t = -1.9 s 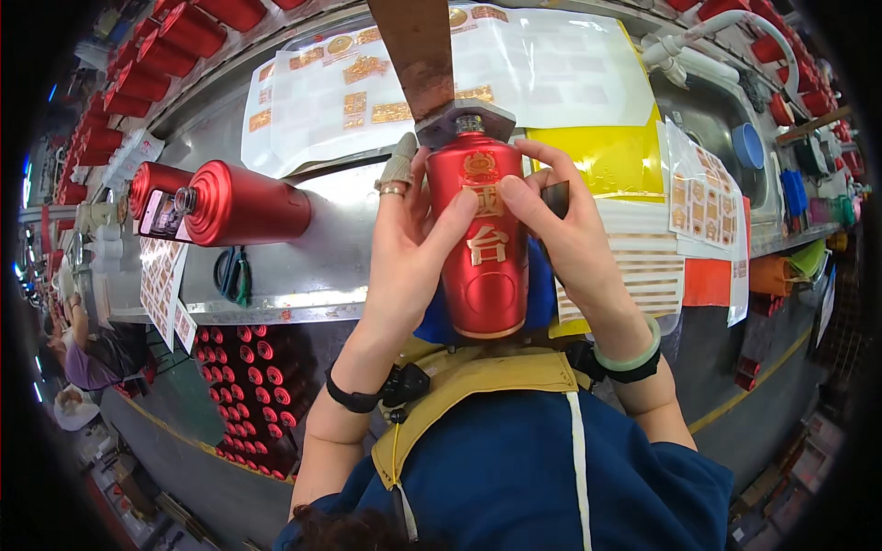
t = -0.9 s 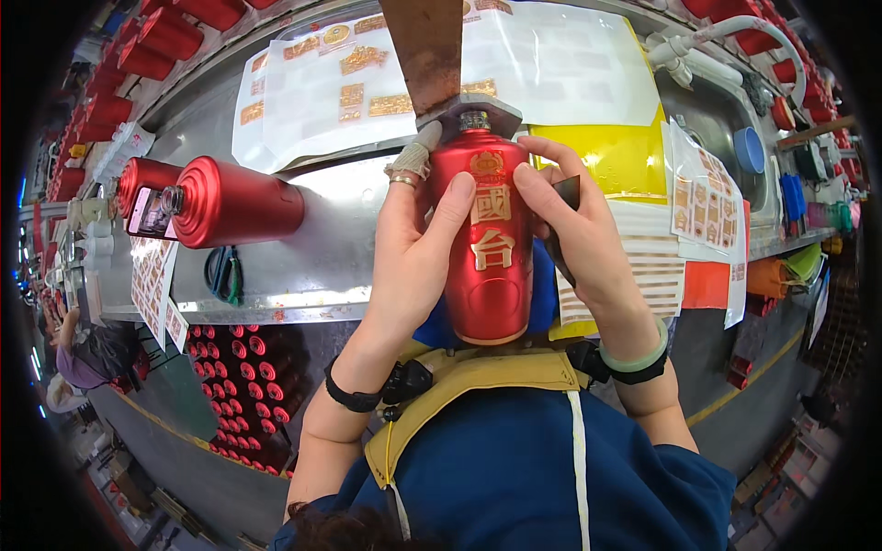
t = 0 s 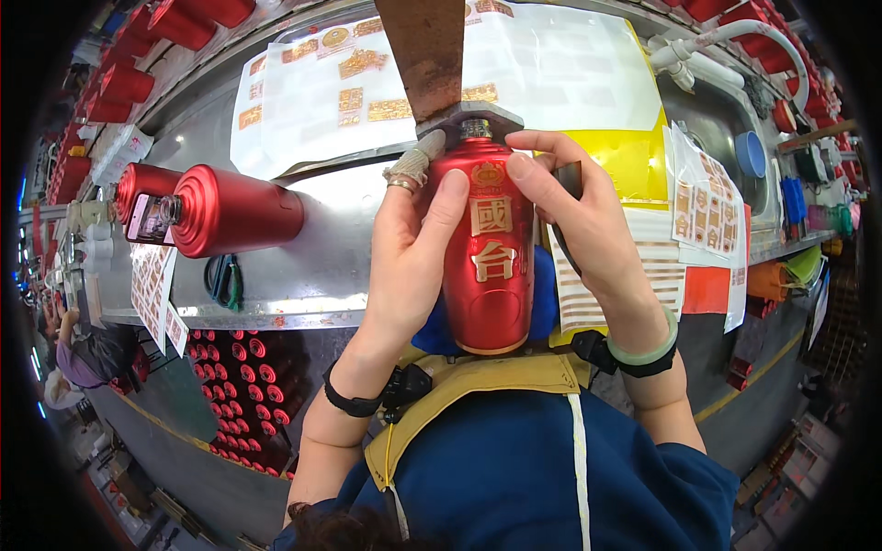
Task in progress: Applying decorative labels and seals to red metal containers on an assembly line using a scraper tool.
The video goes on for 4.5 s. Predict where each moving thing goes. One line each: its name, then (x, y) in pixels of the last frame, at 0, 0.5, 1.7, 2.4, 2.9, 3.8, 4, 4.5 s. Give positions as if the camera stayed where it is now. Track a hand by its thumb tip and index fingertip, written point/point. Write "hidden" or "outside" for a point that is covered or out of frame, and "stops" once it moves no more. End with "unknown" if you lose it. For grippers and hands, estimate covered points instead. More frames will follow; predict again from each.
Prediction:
dark flat scraper: (566, 186) (551, 159) (560, 193) (560, 234) (560, 232) (560, 229) (562, 232) (574, 210)
left hand: (459, 176)/(447, 140) (432, 172)/(441, 143) (469, 192)/(443, 141) (477, 247)/(442, 180) (482, 251)/(458, 195) (471, 241)/(458, 191) (468, 238)/(456, 191) (503, 254)/(463, 182)
right hand: (500, 173)/(507, 151) (552, 148)/(550, 102) (495, 200)/(512, 154) (498, 252)/(521, 173) unknown

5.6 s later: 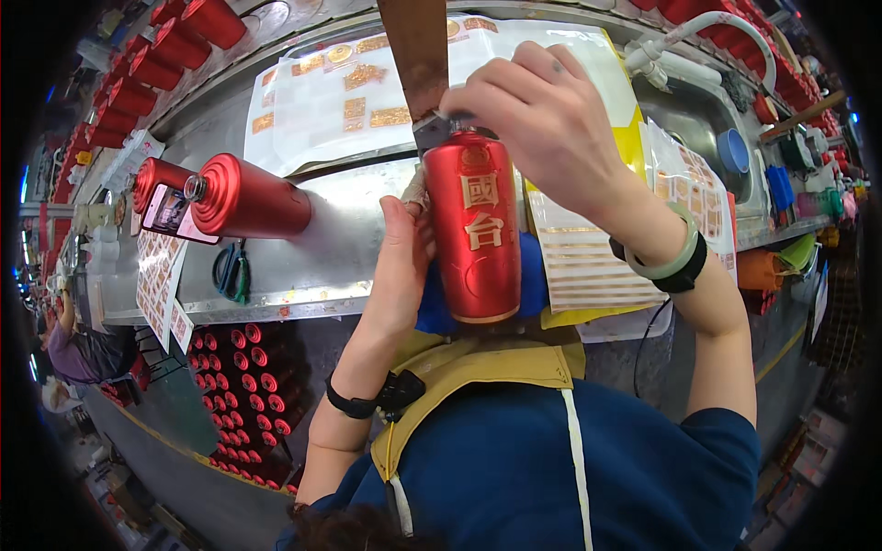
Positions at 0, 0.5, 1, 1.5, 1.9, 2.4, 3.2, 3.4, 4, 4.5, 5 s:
red bottle with gold characters: (474, 227) (472, 227) (480, 227) (478, 227) (476, 227) (470, 224) (472, 209) (472, 228) stops
dark flat scraper: (462, 121) (477, 123) (585, 199) (594, 200) (576, 208) (532, 178) (486, 157) (474, 151) (485, 230) (493, 289) (617, 149)
left hand: (374, 193)/(441, 180) (382, 190)/(449, 186) (499, 259)/(496, 178) (488, 241)/(472, 158) (490, 313)/(494, 211) (499, 349)/(485, 236) (478, 306)/(432, 217) (477, 299)/(414, 206) (468, 304)/(455, 248) (479, 301)/(445, 213) (521, 325)/(503, 234)
right hand: (476, 134)/(466, 113) (507, 147)/(496, 135) (571, 211)/(599, 167) (601, 193)/(610, 162) (588, 195)/(591, 164) (543, 190)/(536, 165) (474, 302)/(444, 284) (509, 154)/(492, 144) (478, 311)/(449, 299) (524, 300)/(508, 304) (564, 159)/(596, 140)

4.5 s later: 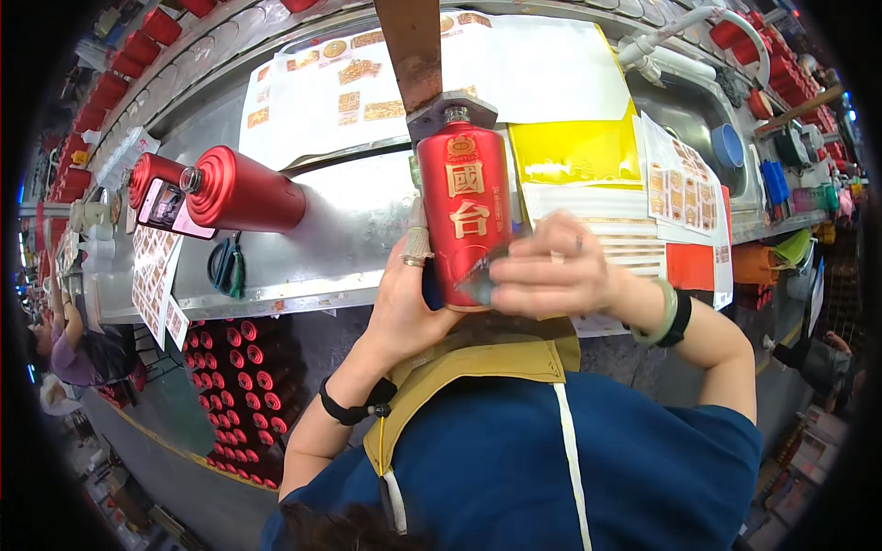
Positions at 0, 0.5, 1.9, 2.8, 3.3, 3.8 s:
dark flat scraper: (482, 280) (603, 138) hidden hidden (571, 20) (687, 176)
gold label strip with round seal: (395, 109) (395, 109) (410, 83) (397, 86) (476, 42) (580, 292)
left hand: (471, 294)/(434, 206) (512, 315)/(492, 225) (392, 251)/(370, 185) (382, 244)/(364, 188) (394, 206)/(368, 133) (479, 176)/(477, 122)
right hand: (514, 291)/(498, 294) (551, 150)/(583, 131) (404, 75)/(417, 63) (388, 92)/(394, 83) (513, 25)/(521, 14) (632, 121)/(622, 101)

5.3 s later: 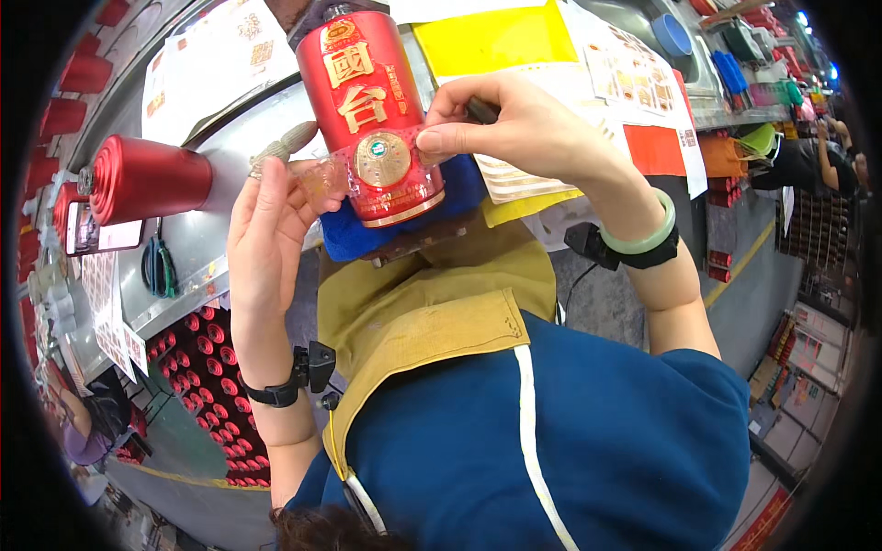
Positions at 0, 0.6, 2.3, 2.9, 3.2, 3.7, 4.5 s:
dark flat scraper: (481, 110) (475, 104) (496, 131) (496, 131) (495, 131) (494, 131) (446, 83)
gold label strip with round seal: (382, 158) (377, 158) (401, 168) stops
left hand: (286, 165)/(310, 128) (326, 181)/(315, 129) (350, 180)/(324, 133) stops
right hand: (422, 149)/(429, 143) (412, 141)/(421, 133) (440, 144)/(449, 146) (440, 146)/(450, 148) (440, 147)/(446, 147) (438, 147)/(445, 147) (471, 82)/(448, 44)

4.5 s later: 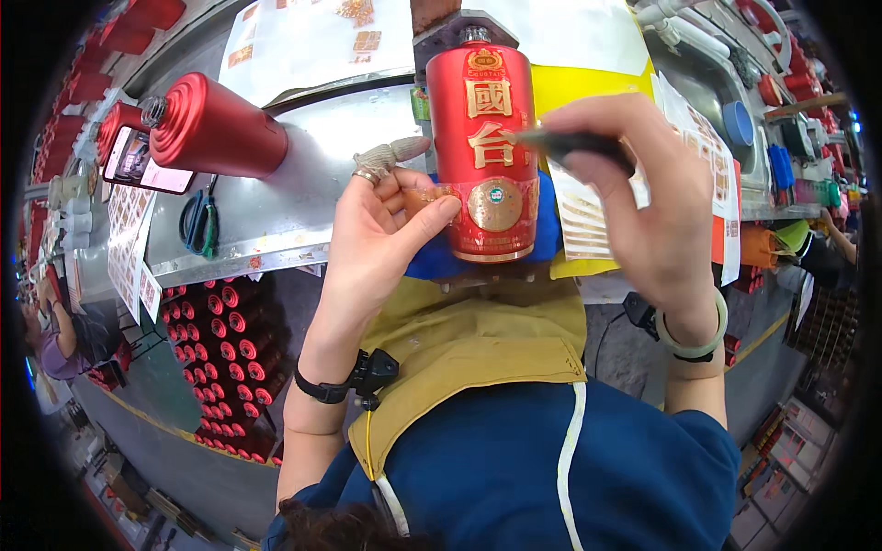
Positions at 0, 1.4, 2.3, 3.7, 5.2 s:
dark flat scraper: (572, 145) (581, 208) stops
gold label strip with round seal: (495, 204) (463, 205) (469, 206) stops
left hand: (452, 203)/(422, 150) (502, 243)/(455, 150) (465, 206)/(429, 124) stops
right hand: (593, 151)/(585, 109) (512, 221)/(540, 146) (546, 193)/(545, 189) (534, 203)/(541, 214) (532, 204)/(542, 204)

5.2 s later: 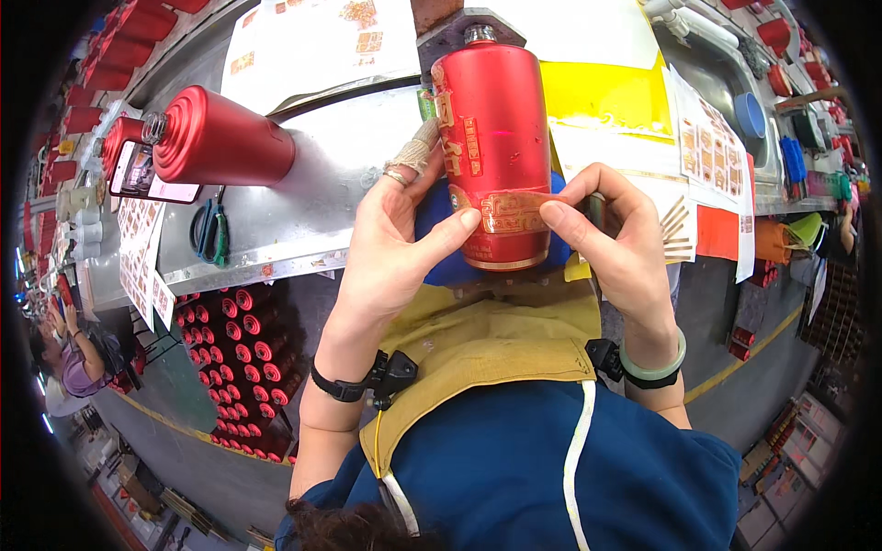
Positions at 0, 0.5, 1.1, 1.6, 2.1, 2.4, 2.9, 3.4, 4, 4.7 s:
dark flat scraper: (594, 211) (592, 209) (588, 207) (591, 205) (553, 218) (562, 222) (591, 185) (560, 183) (617, 192) (592, 231)
left hand: (481, 211)/(442, 129) (481, 211)/(443, 129) (487, 213)/(445, 131) (491, 210)/(443, 124) (493, 210)/(445, 121) (492, 210)/(442, 119) (515, 280)/(491, 193) (508, 248)/(511, 191) (517, 260)/(434, 143) (528, 235)/(448, 114)
right hand: (545, 208)/(555, 208) (542, 205)/(547, 203) (540, 205)/(545, 204) (549, 203)/(559, 191) (560, 198)/(562, 178) (575, 188)/(579, 168) (600, 162)/(591, 144) (588, 208)/(576, 194) (608, 209)/(602, 189) (547, 232)/(562, 194)

